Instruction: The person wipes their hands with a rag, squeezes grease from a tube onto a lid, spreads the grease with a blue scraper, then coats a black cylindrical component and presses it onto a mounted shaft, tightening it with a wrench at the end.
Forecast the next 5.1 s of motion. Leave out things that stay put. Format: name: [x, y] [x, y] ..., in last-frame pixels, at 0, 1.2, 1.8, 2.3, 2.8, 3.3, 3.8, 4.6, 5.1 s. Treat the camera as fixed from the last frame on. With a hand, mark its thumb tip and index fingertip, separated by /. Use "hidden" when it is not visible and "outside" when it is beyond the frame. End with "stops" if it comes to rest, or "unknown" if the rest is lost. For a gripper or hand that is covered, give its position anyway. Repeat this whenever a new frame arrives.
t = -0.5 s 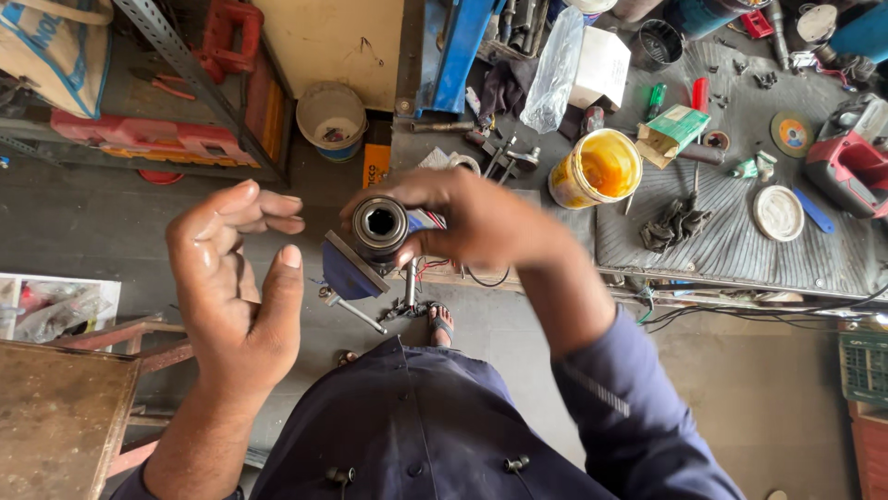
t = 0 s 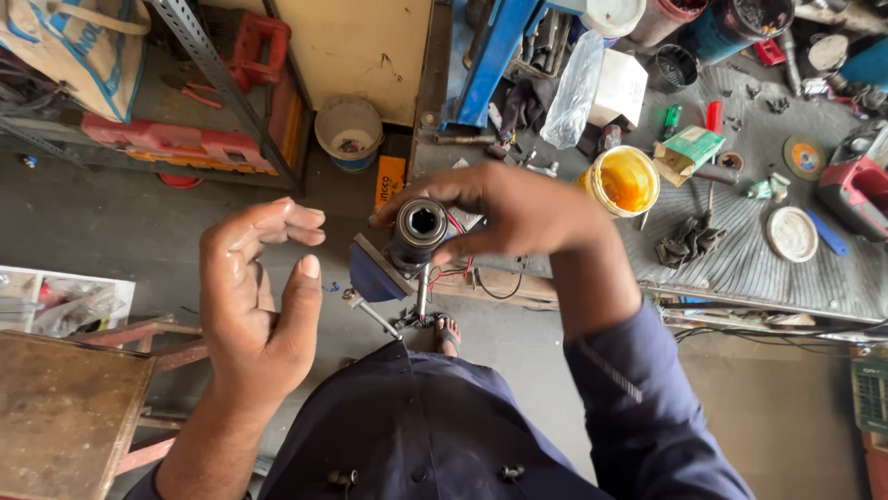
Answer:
black cylindrical component with a steel hex socket: [419, 228] [423, 227] [426, 228] [427, 226] [426, 225] [431, 224] [444, 214] [450, 220] [434, 234]
left hand: [313, 259]/[282, 214] [337, 246]/[310, 201] [351, 249]/[327, 204] [295, 255]/[253, 207] [308, 260]/[280, 213] [318, 279]/[288, 238] [417, 245]/[392, 190] [480, 160]/[467, 202] [380, 143]/[372, 133]
right hand: [434, 266]/[385, 208] [404, 271]/[428, 198] [435, 253]/[393, 202] [439, 255]/[386, 210] [403, 265]/[435, 191] [444, 256]/[391, 220] [492, 250]/[501, 196] [556, 306]/[549, 294] [508, 314]/[496, 296]

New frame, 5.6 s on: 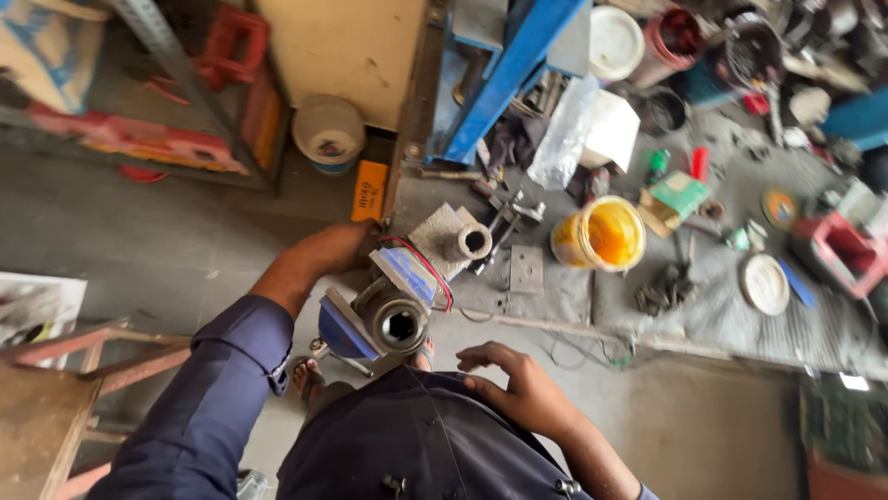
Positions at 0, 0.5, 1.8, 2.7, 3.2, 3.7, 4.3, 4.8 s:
pipe wrench with a teal handle: hidden hidden [215, 429] [477, 406] [466, 458] [473, 440] [483, 434] [470, 433]
left hand: [385, 268]/[396, 221] [380, 229]/[385, 197] outside [434, 318]/[470, 290] [430, 278]/[459, 285] [424, 271]/[452, 276] [402, 272]/[431, 272] [397, 277]/[424, 275]
right hand: [470, 385]/[466, 361] [375, 464]/[386, 436] outside/[190, 442] [427, 430]/[498, 326] [471, 379]/[460, 360] [492, 347]/[458, 364] [503, 326]/[460, 352] [475, 346]/[460, 356]

